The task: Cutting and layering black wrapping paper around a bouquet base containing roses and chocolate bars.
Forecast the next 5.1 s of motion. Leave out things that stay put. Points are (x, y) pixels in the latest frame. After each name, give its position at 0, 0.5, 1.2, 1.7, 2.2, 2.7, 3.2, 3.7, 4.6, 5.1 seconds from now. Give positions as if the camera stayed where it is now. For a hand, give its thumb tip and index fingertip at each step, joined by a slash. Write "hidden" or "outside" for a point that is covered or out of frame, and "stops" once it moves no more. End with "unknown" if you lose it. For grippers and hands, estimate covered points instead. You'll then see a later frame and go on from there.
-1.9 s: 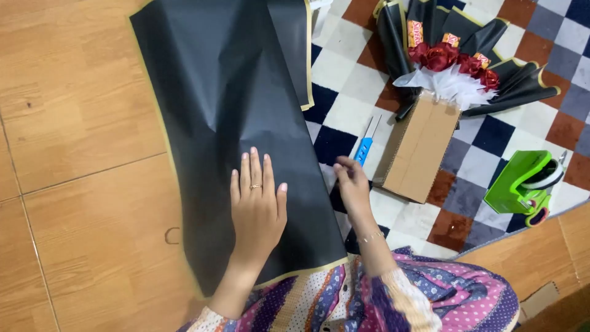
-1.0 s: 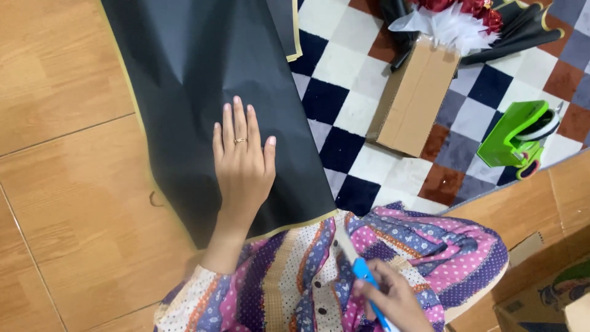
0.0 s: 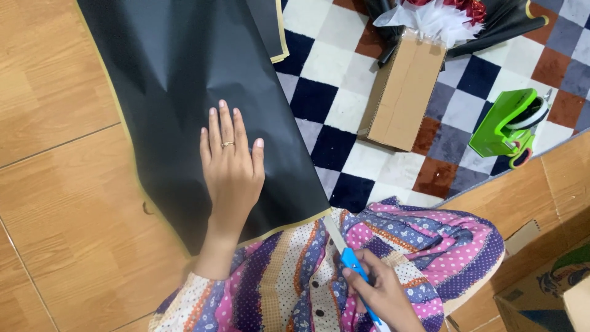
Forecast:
blue and white utility knife: (354, 267) (339, 233) (351, 224) (345, 208) (358, 215) (343, 201) (338, 191) (335, 178) (351, 201) (338, 206)
black gold-edged wrapping sheet: (207, 100) (205, 101) (201, 99) (192, 94) (190, 97) (189, 99) (191, 99) (190, 93) (195, 94) (199, 101)
right hand: (345, 271)/(342, 265) (327, 233)/(327, 226) (341, 230)/(343, 221) (334, 213)/(334, 205) (347, 221)/(347, 212) (337, 210)/(332, 200) (328, 194)/(324, 188) (329, 181)/(324, 176) (338, 207)/(343, 205) (323, 200)/(322, 195)

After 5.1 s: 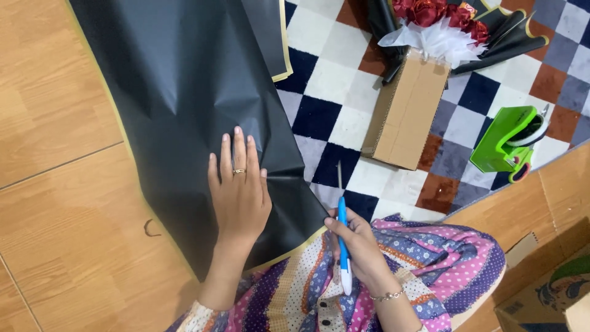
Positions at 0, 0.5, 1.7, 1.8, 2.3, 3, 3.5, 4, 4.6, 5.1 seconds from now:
blue and white utility knife: (343, 226) (366, 240) (346, 251) (339, 243) (329, 178) (322, 43) (393, 6) (344, 144) (334, 165) (334, 165)
black gold-edged wrapping sheet: (205, 122) (206, 121) (208, 119) (209, 119) (204, 113) (236, 109) (254, 120) (261, 157) (149, 152) (220, 181)
long black gold-edged wrapping sheet: hidden hidden hidden hidden hidden hidden hidden hidden (8, 88) (70, 171)
left hand: (263, 169)/(250, 137) (261, 169)/(250, 136) (274, 167)/(251, 135) (280, 168)/(250, 135) (283, 171)/(257, 138) (301, 184)/(277, 149) (296, 186)/(276, 150) (174, 154)/(187, 158) (25, 194)/(32, 191) (36, 234)/(54, 235)
right hand: (328, 220)/(326, 214) (365, 231)/(356, 221) (341, 257)/(337, 250) (329, 251)/(327, 234) (320, 186)/(326, 166) (316, 52)/(321, 40) (385, 19)/(402, 6) (359, 151)/(326, 162) (247, 178)/(248, 158) (295, 196)/(293, 192)

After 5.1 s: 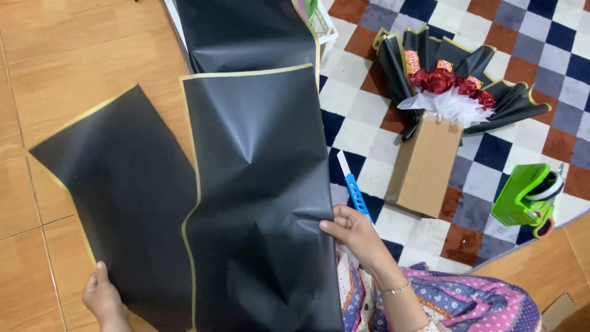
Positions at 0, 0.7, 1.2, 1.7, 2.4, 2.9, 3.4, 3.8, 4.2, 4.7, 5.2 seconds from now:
blue and white utility knife: (356, 194) (356, 194) (356, 194) (356, 194) (356, 194) (356, 194) (356, 194) (356, 194) (356, 194) (351, 189) (393, 299)
black gold-edged wrapping sheet: (260, 212) (263, 210) (206, 245) (187, 265) (295, 213) (273, 223) (270, 244) (275, 242) (276, 231) (278, 230) (277, 224)
long black gold-edged wrapping sheet: (129, 212) (93, 198) stops
left hand: (97, 266)/(110, 269) (185, 194)/(186, 188) (38, 269)/(47, 243) (17, 197)/(4, 192) (173, 239)/(198, 224) (202, 223)/(211, 216) (200, 237)/(207, 228) (201, 232)/(203, 221) (284, 218)/(268, 188) (313, 210)/(285, 186) (308, 208)/(280, 184)
right hand: (322, 224)/(320, 221) (342, 204)/(343, 208) (334, 312)/(327, 265) (325, 297)/(323, 281) (366, 241)/(358, 236) (339, 253)/(332, 251) (335, 234)/(323, 221) (326, 237)/(329, 219) (311, 229)/(314, 210) (349, 210)/(358, 186) (382, 312)/(382, 285)

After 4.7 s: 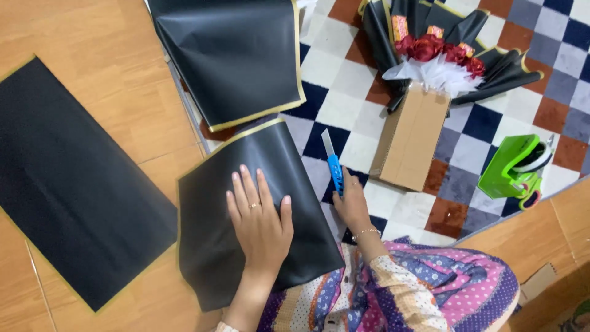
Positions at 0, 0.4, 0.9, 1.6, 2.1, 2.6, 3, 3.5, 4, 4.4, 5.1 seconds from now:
blue and white utility knife: (336, 172) (374, 285) (357, 286) (363, 267) (364, 262) (360, 255) (357, 248) (349, 235) (344, 227) (344, 221) (337, 201)
right hand: (335, 194)/(344, 169) (364, 297)/(366, 270) (347, 295)/(353, 267) (356, 279)/(355, 252) (355, 273)/(356, 247) (354, 265)/(355, 239) (352, 259)/(351, 233) (348, 248)/(344, 219) (343, 241)/(339, 213) (342, 235)/(342, 208) (334, 211)/(333, 188)

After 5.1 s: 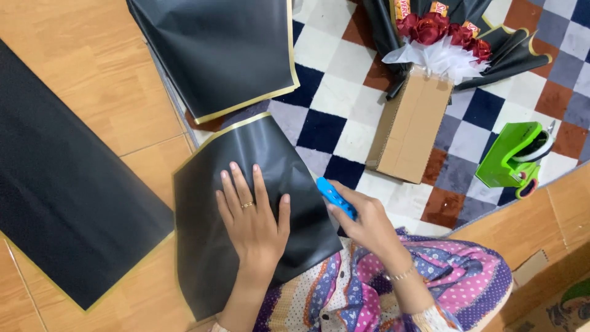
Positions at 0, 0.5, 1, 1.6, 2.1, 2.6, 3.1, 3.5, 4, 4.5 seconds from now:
blue and white utility knife: (336, 198) (341, 152) (334, 162) stops
black gold-edged wrapping sheet: (251, 214) (255, 214) (257, 232) (374, 240) (417, 286) (408, 228) (394, 179) (394, 166) (389, 169) (370, 169)
square black gold-edged wrapping sheet: hidden hidden hidden hidden (388, 260) (94, 123) (93, 150) (92, 172) stops
left hand: (287, 194)/(256, 166) (284, 201)/(258, 170) (305, 223)/(283, 184) (308, 222)/(284, 220) (354, 226)/(345, 220) (80, 210)/(46, 200) unknown
right hand: (332, 208)/(331, 184) (333, 161)/(345, 149) (317, 229)/(311, 222) (438, 251)/(453, 267) (496, 272)/(487, 260) (476, 252)/(470, 232) (441, 201)/(444, 194) (441, 180)/(442, 176) (429, 189)/(429, 184) (407, 202)/(410, 196)

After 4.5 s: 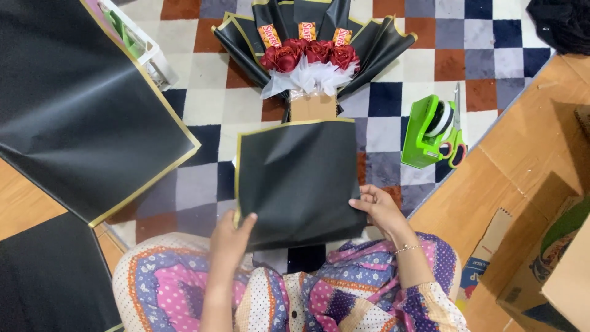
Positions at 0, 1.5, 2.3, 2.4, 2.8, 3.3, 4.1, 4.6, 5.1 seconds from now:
black gold-edged wrapping sheet: (299, 184) (290, 192) (232, 134) (229, 127) (236, 116) (240, 117) (242, 123) stops
rose and chocolate bouquet on cardboard base: (312, 81) (312, 81) (306, 114) (300, 122) (291, 124) (295, 134) stops
left hand: (258, 212)/(241, 213) (279, 234)/(281, 230) (244, 163)/(243, 167) (249, 163)/(244, 165) (264, 164)/(258, 163) (270, 159)/(271, 158) (267, 161)/(274, 156) (269, 151)/(267, 150) (274, 150)/(277, 153)
right hand: (351, 201)/(354, 191) (327, 200)/(326, 201) (322, 147)/(332, 151) (313, 156)/(328, 161) (300, 161)/(307, 164) (300, 168)/(307, 167) (271, 162)/(276, 161) (275, 150)/(275, 152) (281, 149)/(281, 148)

